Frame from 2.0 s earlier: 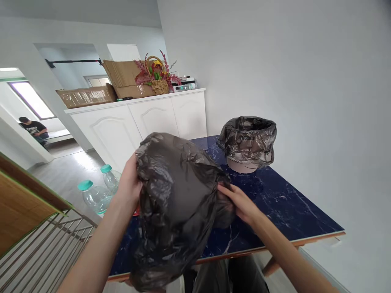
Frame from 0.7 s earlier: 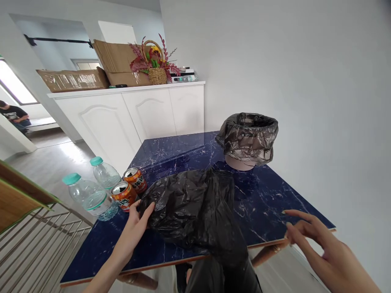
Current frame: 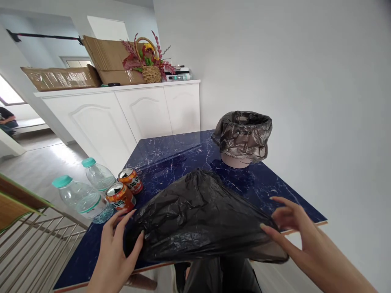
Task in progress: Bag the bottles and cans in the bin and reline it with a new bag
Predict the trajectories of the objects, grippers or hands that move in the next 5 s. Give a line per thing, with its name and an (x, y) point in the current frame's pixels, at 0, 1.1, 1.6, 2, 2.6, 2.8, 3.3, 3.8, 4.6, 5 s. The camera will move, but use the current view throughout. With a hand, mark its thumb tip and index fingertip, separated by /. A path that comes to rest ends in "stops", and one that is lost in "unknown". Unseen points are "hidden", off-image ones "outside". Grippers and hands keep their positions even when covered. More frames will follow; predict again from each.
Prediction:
spare black trash bag: (202, 220) (196, 222) (194, 216) (192, 217) (196, 209) (202, 201) (192, 206) (189, 228) (198, 209) (199, 213)
left hand: (141, 230)/(134, 210) (163, 236)/(163, 210) (165, 225)/(163, 203) (153, 258)/(160, 227) (152, 227)/(151, 217) (155, 232)/(165, 215) (156, 261)/(161, 229) outside/(150, 281) (200, 235)/(204, 208) (187, 242)/(193, 214)
right hand: (266, 223)/(270, 199) (171, 218)/(171, 197) (195, 221)/(194, 202) (232, 254)/(212, 224) (208, 217)/(193, 200) (175, 227)/(167, 207) (206, 192)/(204, 181) outside/(166, 240) (194, 209)/(193, 188) (200, 231)/(196, 203)

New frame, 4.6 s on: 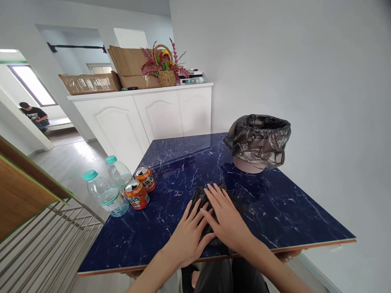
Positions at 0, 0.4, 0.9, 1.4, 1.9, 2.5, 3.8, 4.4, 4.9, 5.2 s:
spare black trash bag: (211, 210) (212, 214) (215, 226) (218, 210) (217, 210) (250, 201) (284, 181) (277, 196) (274, 192) (277, 186)
left hand: (212, 236)/(216, 209) (199, 242)/(205, 214) (199, 254)/(204, 232) (197, 205)/(202, 190) (199, 223)/(205, 202) (193, 218)/(195, 200) stops
right hand: (207, 210)/(206, 189) (212, 232)/(208, 203) (239, 241)/(226, 239) (208, 220)/(204, 200) (210, 221)/(205, 203) (256, 200)/(247, 187) (289, 193)/(279, 174) (266, 200)/(266, 183) (257, 203)/(263, 185) (263, 196)/(268, 181)

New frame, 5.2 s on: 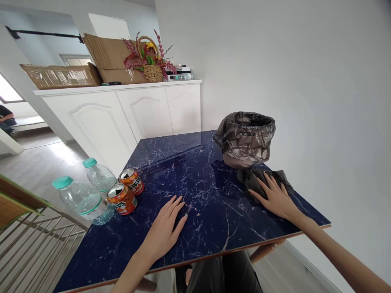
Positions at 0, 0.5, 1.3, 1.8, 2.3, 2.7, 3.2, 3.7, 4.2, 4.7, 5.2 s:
left hand: (185, 219)/(187, 204) (184, 218)/(187, 203) (182, 219)/(185, 202) (181, 217)/(184, 201) (177, 211)/(179, 198) (178, 211)/(178, 198) (176, 213)/(178, 201) (176, 216)/(178, 204) (177, 214)/(179, 203) (176, 217)/(179, 204) (176, 219)/(179, 206)
right hand: (252, 192)/(255, 178) (233, 213)/(232, 191) (218, 213)/(214, 201) (218, 214)/(212, 202) (216, 214)/(210, 202) (217, 215)/(210, 203) (218, 215)/(211, 204) (218, 215)/(212, 205) (219, 213)/(212, 204) (233, 169)/(227, 159) (230, 132)/(232, 133)

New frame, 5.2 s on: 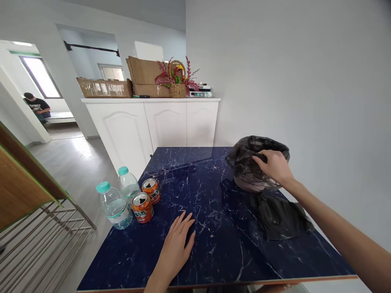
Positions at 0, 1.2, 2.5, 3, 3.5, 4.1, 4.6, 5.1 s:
small mauve trash bin: (258, 168) (224, 202) stops
black bin liner bag: (258, 160) (230, 195) stops
clear bottle with teal cap: (115, 207) (115, 207) hidden (237, 174) (225, 187) (237, 188) stops
clear bottle with teal cap: (129, 185) (129, 185) (129, 185) (129, 185) (129, 185) (129, 185) (131, 147) (224, 178)
left hand: (194, 233)/(197, 221) (157, 230)/(159, 222) unknown
right hand: (253, 156)/(254, 157) (267, 227)/(260, 228) (258, 230)/(252, 229) stops

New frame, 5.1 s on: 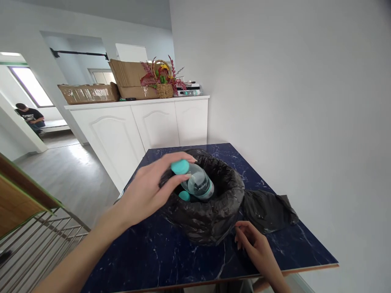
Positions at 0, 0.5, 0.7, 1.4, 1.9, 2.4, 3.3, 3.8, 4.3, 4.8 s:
clear bottle with teal cap: (195, 181) (200, 203) stops
orange soda can: (137, 195) (137, 195) (137, 195) (140, 195) (133, 150) (207, 191) stops
orange soda can: (130, 211) (130, 211) (130, 211) (130, 211) (130, 211) (130, 211) (132, 210) (136, 214) (102, 197) (188, 182)
left hand: (187, 174)/(191, 160) (193, 175)/(201, 176) (147, 156)/(151, 152) (144, 193)/(142, 183) (140, 159)/(119, 137) (166, 173)/(161, 154) (137, 200)/(134, 201) (142, 205)/(139, 205) (125, 191)/(114, 184) (176, 159)/(169, 142)

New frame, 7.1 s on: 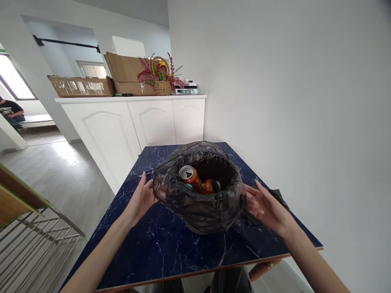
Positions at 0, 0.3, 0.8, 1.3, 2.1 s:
black bin liner bag: (200, 189) (203, 179) (205, 160) (202, 172) (203, 160)
left hand: (151, 178)/(167, 180) (165, 158)/(165, 152) (135, 135)/(129, 138) (143, 186)/(158, 173) (165, 129)/(178, 128)
right hand: (252, 187)/(241, 188) (251, 165)/(258, 175) (275, 147)/(280, 146) (282, 176)/(259, 176) (244, 130)/(233, 134)

